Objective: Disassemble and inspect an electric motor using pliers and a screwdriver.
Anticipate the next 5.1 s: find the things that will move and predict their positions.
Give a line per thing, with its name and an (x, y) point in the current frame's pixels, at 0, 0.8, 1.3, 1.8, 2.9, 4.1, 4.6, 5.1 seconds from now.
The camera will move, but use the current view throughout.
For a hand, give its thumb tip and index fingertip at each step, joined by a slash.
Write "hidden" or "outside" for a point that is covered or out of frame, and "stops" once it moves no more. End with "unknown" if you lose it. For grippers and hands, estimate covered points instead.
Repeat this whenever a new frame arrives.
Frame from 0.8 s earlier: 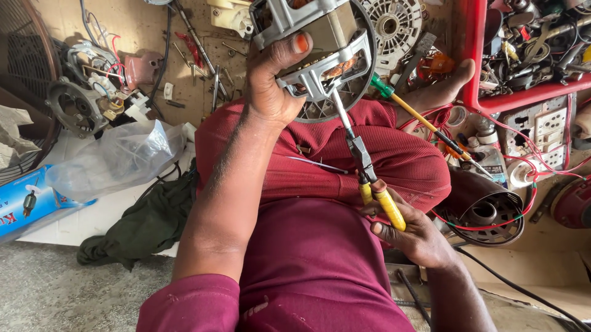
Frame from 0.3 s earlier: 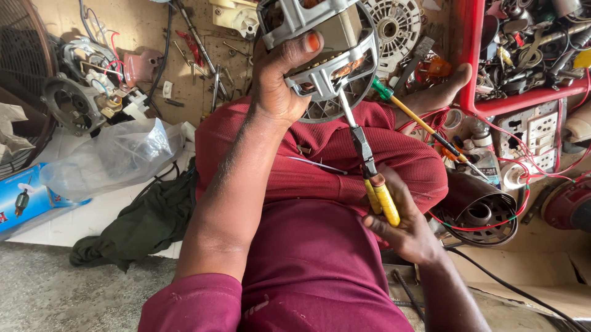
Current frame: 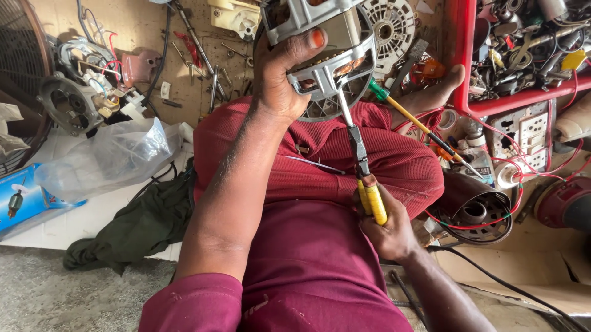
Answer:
silver electric motor with shaft: (319, 41) (317, 40) (327, 27) (323, 24) (336, 51) (324, 8) (327, 12) (329, 26)
yellow-handled pliers: (366, 175) (364, 177) (383, 197) (584, 232) (447, 208) (399, 179) (386, 170) (387, 197)
left hand: (313, 43)/(318, 10) (305, 38)/(306, 13) (303, 18)/outside outside/(366, 7) outside/(343, 1) (322, 13)/outside (328, 21)/outside (326, 26)/outside
right hand: (364, 223)/(358, 185) (374, 224)/(357, 183) (387, 229)/(376, 202) (503, 226)/(466, 165) (418, 188)/(413, 160) (375, 190)/(375, 166) (363, 192)/(387, 145) (393, 210)/(355, 188)

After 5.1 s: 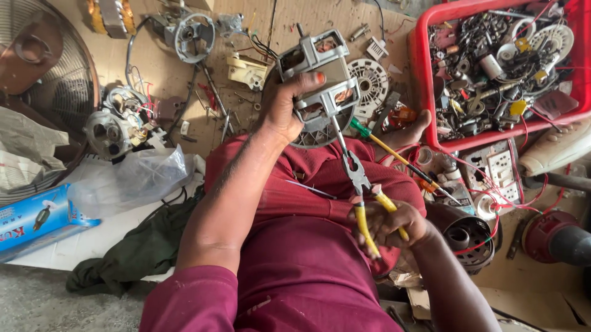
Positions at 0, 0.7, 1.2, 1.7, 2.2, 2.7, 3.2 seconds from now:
silver electric motor with shaft: (319, 79) (304, 73) (299, 70) (299, 67) (296, 70) (304, 66) (304, 68)
yellow-handled pliers: (368, 196) (380, 202) stops
left hand: (316, 79)/(319, 59) (311, 62)/(298, 66) (305, 73)/(300, 81) (304, 67)/(299, 75) (303, 68)/(296, 78) (276, 80)/(257, 54) (302, 101)/(295, 28)
right hand: (388, 229)/(353, 212) (380, 182)/(379, 168) (375, 79)/(368, 69) (376, 54)/(373, 43) (373, 49)/(369, 46) (382, 52)/(376, 43) (378, 59)/(374, 50)

